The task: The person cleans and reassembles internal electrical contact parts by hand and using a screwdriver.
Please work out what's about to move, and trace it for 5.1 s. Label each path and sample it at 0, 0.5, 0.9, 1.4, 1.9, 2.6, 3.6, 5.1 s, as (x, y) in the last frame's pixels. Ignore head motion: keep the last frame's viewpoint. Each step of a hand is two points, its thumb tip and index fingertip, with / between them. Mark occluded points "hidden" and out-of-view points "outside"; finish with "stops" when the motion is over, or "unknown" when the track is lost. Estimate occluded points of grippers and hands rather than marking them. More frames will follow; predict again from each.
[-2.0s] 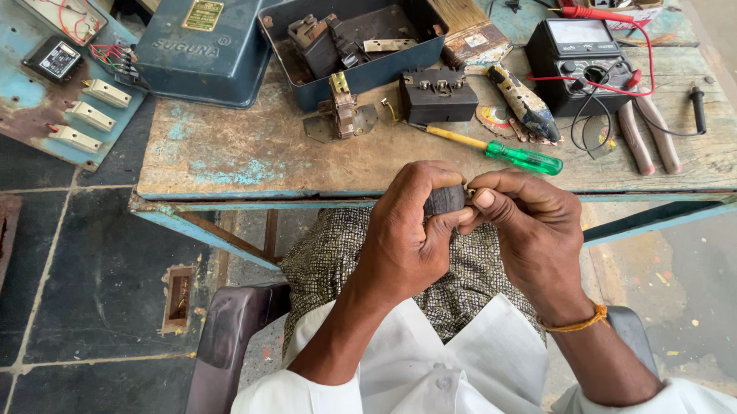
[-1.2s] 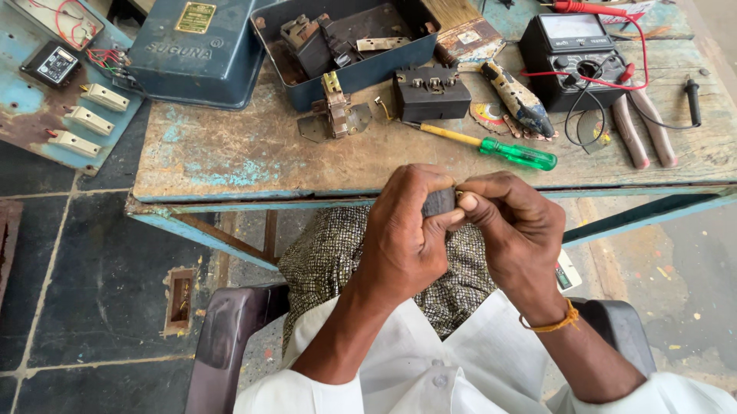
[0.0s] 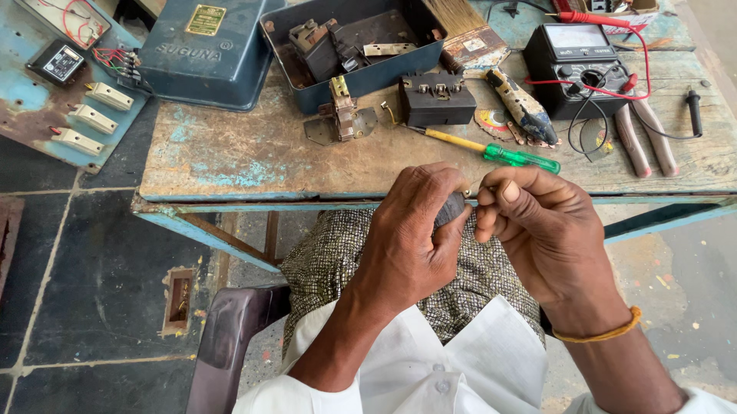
left hand: (466, 212)/(461, 176) (452, 215)/(462, 174) (454, 215)/(463, 174) (455, 216)/(459, 172) (461, 224)/(463, 175) (480, 220)/(450, 171) (481, 225)/(451, 168) (474, 225)/(452, 167)
right hand: (513, 187)/(492, 182) (497, 197)/(480, 195) (495, 198)/(481, 190) (481, 199)/(475, 189) (477, 201)/(474, 188) (460, 180)/(456, 162) (468, 183)/(462, 170) (464, 186)/(468, 174)

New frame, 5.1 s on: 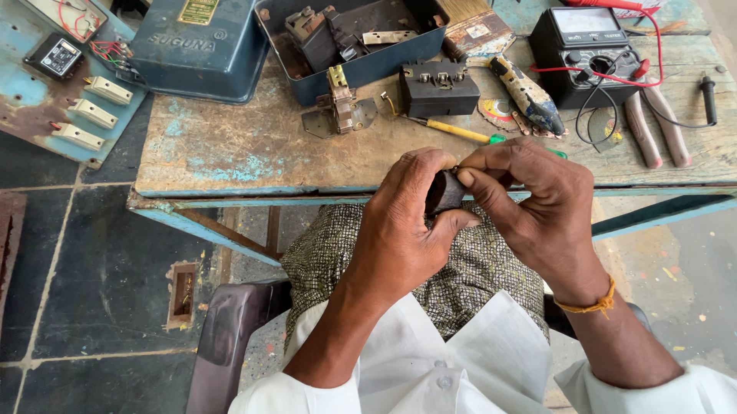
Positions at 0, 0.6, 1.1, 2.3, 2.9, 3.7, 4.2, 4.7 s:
dark cylindrical coil: (444, 192) (451, 194) (452, 195) (454, 199) (453, 199) (452, 189) (476, 200) (478, 205)
left hand: (476, 217)/(452, 158) (486, 223)/(460, 165) (491, 226)/(462, 165) (492, 228)/(468, 176) (494, 228)/(470, 168) (499, 213)/(458, 159) (495, 227)/(473, 167) (502, 244)/(477, 181)
right hand: (465, 177)/(469, 165) (473, 177)/(467, 168) (477, 174)/(465, 169) (487, 169)/(472, 169) (482, 176)/(468, 166) (445, 230)/(458, 158) (469, 254)/(486, 162) (467, 254)/(485, 170)

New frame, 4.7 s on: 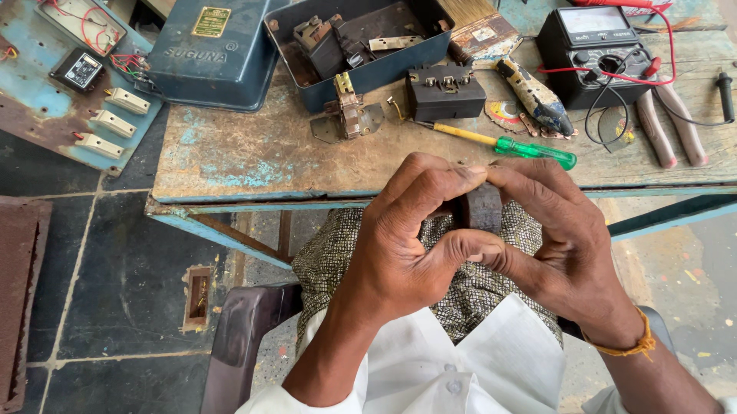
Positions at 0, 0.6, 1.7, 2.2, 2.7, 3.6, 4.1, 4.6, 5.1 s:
dark cylindrical coil: (479, 207) (480, 208) (407, 163) (407, 159) (412, 160) (413, 163) stops
left hand: (504, 247)/(477, 183) (504, 244)/(482, 184) (427, 178)/(407, 139) (429, 175)/(407, 138) (429, 177)/(411, 135) (430, 177)/(414, 140) (430, 179)/(419, 141) (432, 178)/(417, 143) (424, 173)/(416, 141)
right hand: (470, 256)/(486, 172) (505, 189)/(492, 171) (469, 169)/(469, 155) (464, 166)/(465, 158) (439, 146)/(438, 138) (422, 151)/(428, 141) (429, 146)/(436, 141) (430, 145)/(441, 143) (428, 151)/(432, 144)

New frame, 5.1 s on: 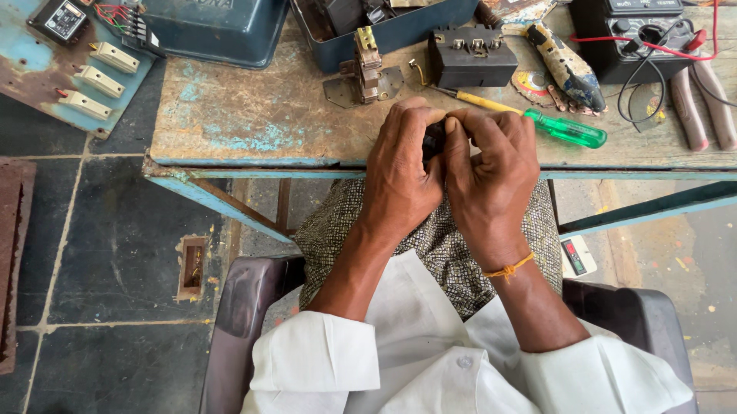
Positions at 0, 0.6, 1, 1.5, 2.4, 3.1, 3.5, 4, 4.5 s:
dark cylindrical coil: (433, 139) (435, 138) (441, 141) (447, 140) (451, 141) (457, 132) (441, 129) (437, 133) (445, 133)
left hand: (442, 146)/(437, 110) (442, 148)/(438, 112) (444, 155)/(443, 116) (456, 157)/(455, 118) (465, 160)/(460, 113) (463, 137)/(468, 110) (455, 136)/(460, 118) (458, 134)/(461, 122) (463, 139)/(464, 122)
right hand: (451, 122)/(455, 114) (454, 123)/(458, 113) (461, 126)/(463, 119) (470, 126)/(467, 128) (473, 127)/(472, 125) (470, 123)/(472, 120) (470, 127)/(471, 124) (467, 130)/(474, 125) (473, 131)/(481, 126)

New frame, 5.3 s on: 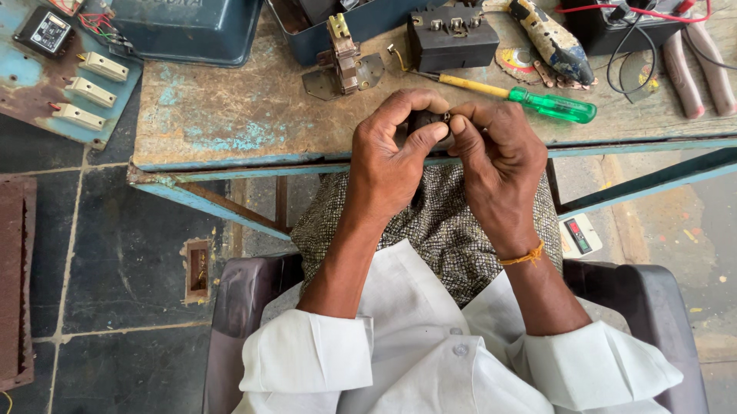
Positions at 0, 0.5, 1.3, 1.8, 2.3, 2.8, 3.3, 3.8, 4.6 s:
dark cylindrical coil: (426, 122) (427, 122) (424, 122) (422, 122) (423, 123) (412, 117) (418, 119) (423, 120) (427, 120)
green and yellow screwdriver: (508, 94) (508, 94) (508, 94) (508, 94) (508, 94) (508, 94) (508, 94) (536, 113) (546, 160)
small metal screw: (447, 116) (449, 117) (446, 118) (443, 118) (435, 113) (427, 108) (421, 105) (423, 105) (429, 106)
left hand: (444, 128)/(443, 109) (448, 129)/(444, 110) (446, 127)/(444, 110) (443, 125)/(443, 112) (441, 125)/(442, 110) (426, 118)/(435, 101) (419, 116)/(432, 102) (422, 116)/(435, 102) (426, 116)/(438, 97)
right hand: (450, 122)/(456, 115) (454, 121)/(455, 113) (451, 117)/(456, 115) (446, 112)/(454, 110) (450, 115)/(454, 112) (435, 109)/(438, 103) (493, 91)/(495, 83) (549, 138)/(566, 117) (556, 187)/(548, 145)

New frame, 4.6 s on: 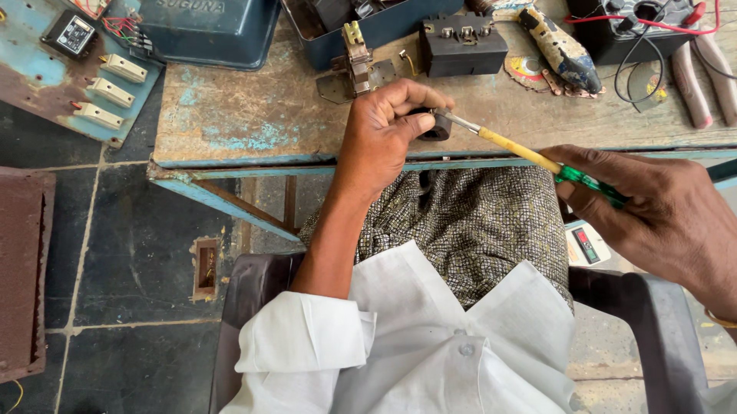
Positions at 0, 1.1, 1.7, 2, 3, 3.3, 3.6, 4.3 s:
green and yellow screwdriver: (548, 164) (564, 152) (575, 142) (571, 144) (581, 126) (580, 128) (582, 130) (580, 134)
right hand: (557, 191)/(550, 150) (592, 179)/(599, 132) (583, 173)/(599, 134) (588, 169)/(595, 138) (599, 153)/(605, 124) (596, 161)/(614, 118) (596, 159)/(609, 125) (593, 164)/(600, 140)

